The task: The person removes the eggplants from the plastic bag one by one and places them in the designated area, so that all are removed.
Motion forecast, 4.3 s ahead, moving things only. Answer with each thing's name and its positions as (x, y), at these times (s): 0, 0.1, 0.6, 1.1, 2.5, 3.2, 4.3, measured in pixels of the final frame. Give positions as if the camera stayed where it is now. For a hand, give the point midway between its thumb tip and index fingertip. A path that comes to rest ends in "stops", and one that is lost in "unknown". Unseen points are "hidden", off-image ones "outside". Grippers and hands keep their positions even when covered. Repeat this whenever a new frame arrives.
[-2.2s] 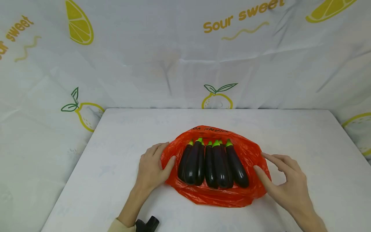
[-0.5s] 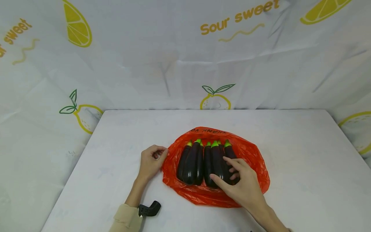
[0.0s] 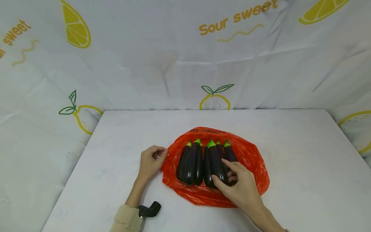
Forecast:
dark purple eggplant with green stem: (217, 165) (217, 165) (222, 162) (236, 156) (270, 149) (268, 153) (267, 152)
right hand: (220, 169) (221, 170) (228, 169) (243, 163) (279, 156) (277, 159) (276, 158)

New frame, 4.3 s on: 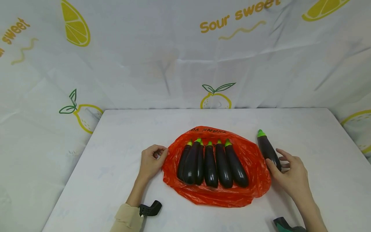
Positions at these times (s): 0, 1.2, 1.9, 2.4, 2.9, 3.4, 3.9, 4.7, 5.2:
dark purple eggplant with green stem: (192, 162) (192, 162) (192, 162) (192, 162) (192, 160) (189, 159) (188, 159) (200, 153) (214, 150)
right hand: (278, 157) (248, 155) (204, 164) (199, 162) (194, 162) (191, 163) (192, 163) (208, 157) (221, 153)

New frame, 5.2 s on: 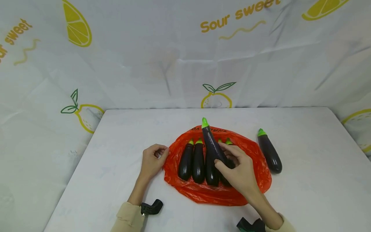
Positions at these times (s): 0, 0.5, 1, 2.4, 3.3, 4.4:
dark purple eggplant with green stem: (215, 150) (229, 146) (252, 140) (285, 140) (285, 148) (281, 149)
right hand: (222, 152) (237, 150) (262, 146) (297, 143) (298, 152) (292, 152)

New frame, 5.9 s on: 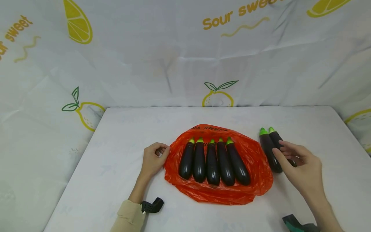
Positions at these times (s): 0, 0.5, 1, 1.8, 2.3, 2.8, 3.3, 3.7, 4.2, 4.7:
right hand: (283, 150) (268, 152) (251, 155) (239, 162) (241, 163) (241, 163) (243, 162) (241, 163) (239, 164) (245, 162)

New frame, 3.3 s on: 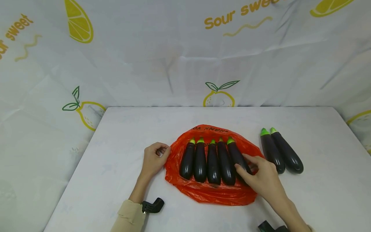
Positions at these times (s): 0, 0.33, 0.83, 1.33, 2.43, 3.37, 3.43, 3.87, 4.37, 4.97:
dark purple eggplant with green stem: (239, 160) (238, 161) (237, 163) (242, 161) (271, 147) (292, 143) (294, 142) (303, 142) (301, 146) (298, 148)
right hand: (244, 162) (242, 164) (241, 165) (247, 163) (278, 150) (299, 144) (300, 143) (309, 143) (309, 146) (307, 148)

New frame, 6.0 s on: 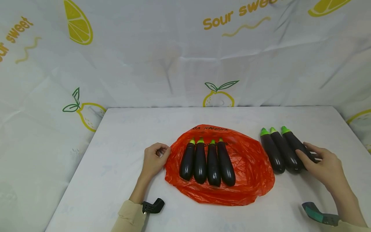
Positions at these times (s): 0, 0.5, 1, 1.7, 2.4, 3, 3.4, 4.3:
right hand: (309, 148) (308, 149) (306, 148) (308, 146) (291, 146) (267, 152) (248, 156) (229, 160)

